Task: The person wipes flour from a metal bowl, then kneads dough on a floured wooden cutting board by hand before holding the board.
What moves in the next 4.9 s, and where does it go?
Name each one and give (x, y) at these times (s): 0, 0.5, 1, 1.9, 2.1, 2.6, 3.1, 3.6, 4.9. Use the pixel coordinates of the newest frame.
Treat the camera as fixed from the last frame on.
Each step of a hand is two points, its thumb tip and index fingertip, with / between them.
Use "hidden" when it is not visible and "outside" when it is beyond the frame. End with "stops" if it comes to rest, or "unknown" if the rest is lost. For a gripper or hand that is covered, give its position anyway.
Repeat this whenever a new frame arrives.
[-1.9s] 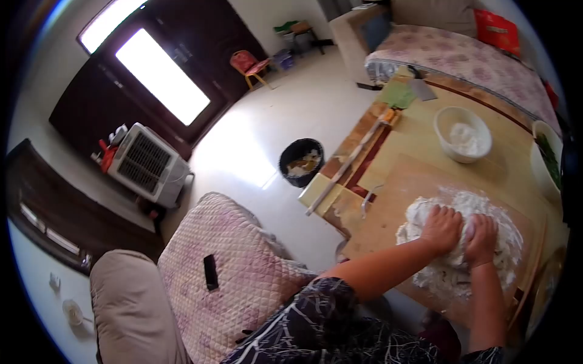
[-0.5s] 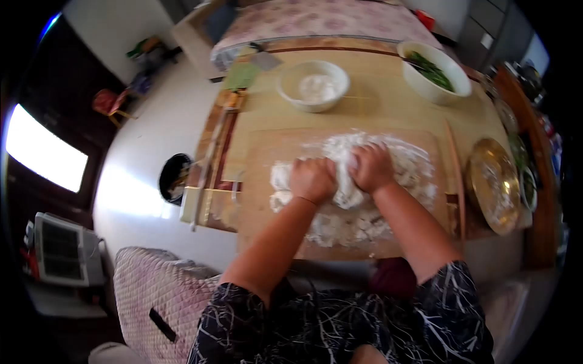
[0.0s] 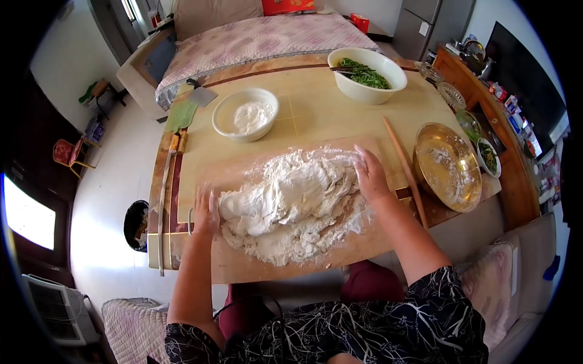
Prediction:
lump of floury white dough: (290, 193) (294, 195) (288, 204) (279, 192) (285, 195) (291, 187) (293, 190) (298, 193) (286, 188)
left hand: (214, 193)/(215, 182) (250, 194)/(260, 183) (248, 218)/(228, 194) (267, 233)/(247, 196) (265, 234)/(236, 195) (285, 227)/(259, 190) (286, 217)/(268, 178) (281, 214)/(273, 183) (280, 207)/(268, 179)
right hand: (355, 158)/(354, 147) (323, 170)/(326, 159) (323, 198)/(340, 157) (279, 233)/(271, 193) (318, 177)/(333, 146) (310, 170)/(318, 156) (314, 157)/(316, 148) (318, 146)/(315, 141) (293, 151)/(302, 146)

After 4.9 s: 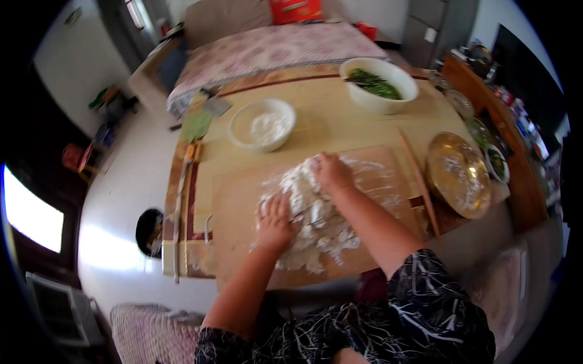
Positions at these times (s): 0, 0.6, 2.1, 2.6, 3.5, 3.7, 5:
lump of floury white dough: (305, 198) (309, 221) (316, 215) (316, 204) (298, 214) (299, 218) (302, 208)
wooden cutting board: (310, 217) (310, 217) (310, 217) (310, 217) (310, 217) (310, 217) (298, 217)
left hand: (299, 217)/(288, 190) (316, 187)/(310, 165) (322, 211)/(320, 196) (321, 176)/(313, 176) (326, 224)/(319, 201) (326, 214)/(318, 191) (177, 275)/(142, 257)
right hand: (312, 162)/(321, 157) (323, 218)/(324, 207) (340, 211)/(344, 197) (330, 171)/(335, 180) (337, 223)/(341, 202) (333, 210)/(333, 193) (341, 206)/(342, 188)

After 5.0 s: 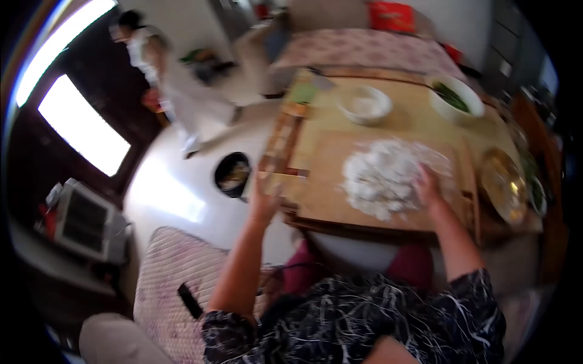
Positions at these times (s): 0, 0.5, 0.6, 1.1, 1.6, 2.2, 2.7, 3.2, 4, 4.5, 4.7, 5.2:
lump of floury white dough: (381, 175) (381, 175) (385, 175) (385, 171) (386, 163) (392, 170) stops
left hand: (281, 183)/(254, 161) (374, 225)/(359, 178) (379, 220)/(366, 173) (373, 196)/(373, 163) (370, 190)/(373, 159) (419, 150)/(419, 127) (404, 139)/(409, 139) (385, 132)/(393, 138) (367, 122)/(373, 122) (334, 133)/(335, 132) (314, 142)/(315, 141) (304, 148)/(305, 147)
right hand: (415, 176)/(418, 162) (401, 219)/(411, 176) unknown

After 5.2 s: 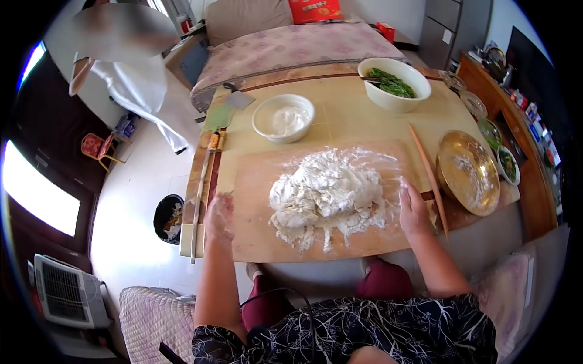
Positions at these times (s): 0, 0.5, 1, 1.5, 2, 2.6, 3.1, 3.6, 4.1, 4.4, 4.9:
lump of floury white dough: (326, 193) (326, 193) (326, 194) (326, 199) (326, 198) (325, 199) (324, 193) (324, 189) (336, 197) (344, 202) (346, 209)
wooden cutting board: (322, 200) (327, 202) (324, 205) (324, 216) (325, 220) (326, 225) (322, 221) (321, 216) (324, 212) stops
left hand: (219, 194)/(222, 189) (219, 199)/(219, 198) (227, 202)/(223, 204) (221, 213)/(218, 215) (217, 220)/(214, 226) (211, 217)/(217, 225) (197, 212)/(205, 217) (181, 201)/(188, 212) (163, 202)/(170, 215) (168, 206)/(172, 220) (164, 209)/(175, 214)
right hand: (397, 189)/(398, 177) (417, 205)/(420, 199) (424, 230)/(428, 232) (428, 223)/(432, 229) (431, 209)/(434, 221) (439, 192)/(435, 210) (442, 195)/(436, 215) (453, 195)/(443, 215) (477, 203)/(465, 226) (476, 207)/(465, 230) (478, 212)/(464, 231)

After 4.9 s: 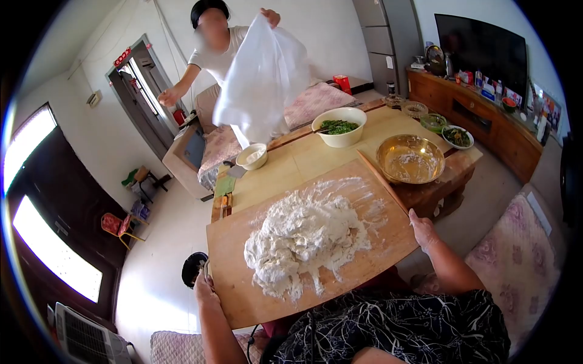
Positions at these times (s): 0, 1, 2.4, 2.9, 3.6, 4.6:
left hand: (198, 267)/(205, 269) (202, 268)/(208, 278) (204, 271)/(209, 274) (205, 273)/(215, 271) (208, 271)/(214, 276) (210, 269)/(215, 275)
right hand: (410, 208)/(408, 226) (408, 207)/(407, 225) (406, 207)/(406, 224) (403, 207)/(403, 224) (401, 207)/(403, 223) (398, 207)/(399, 224)

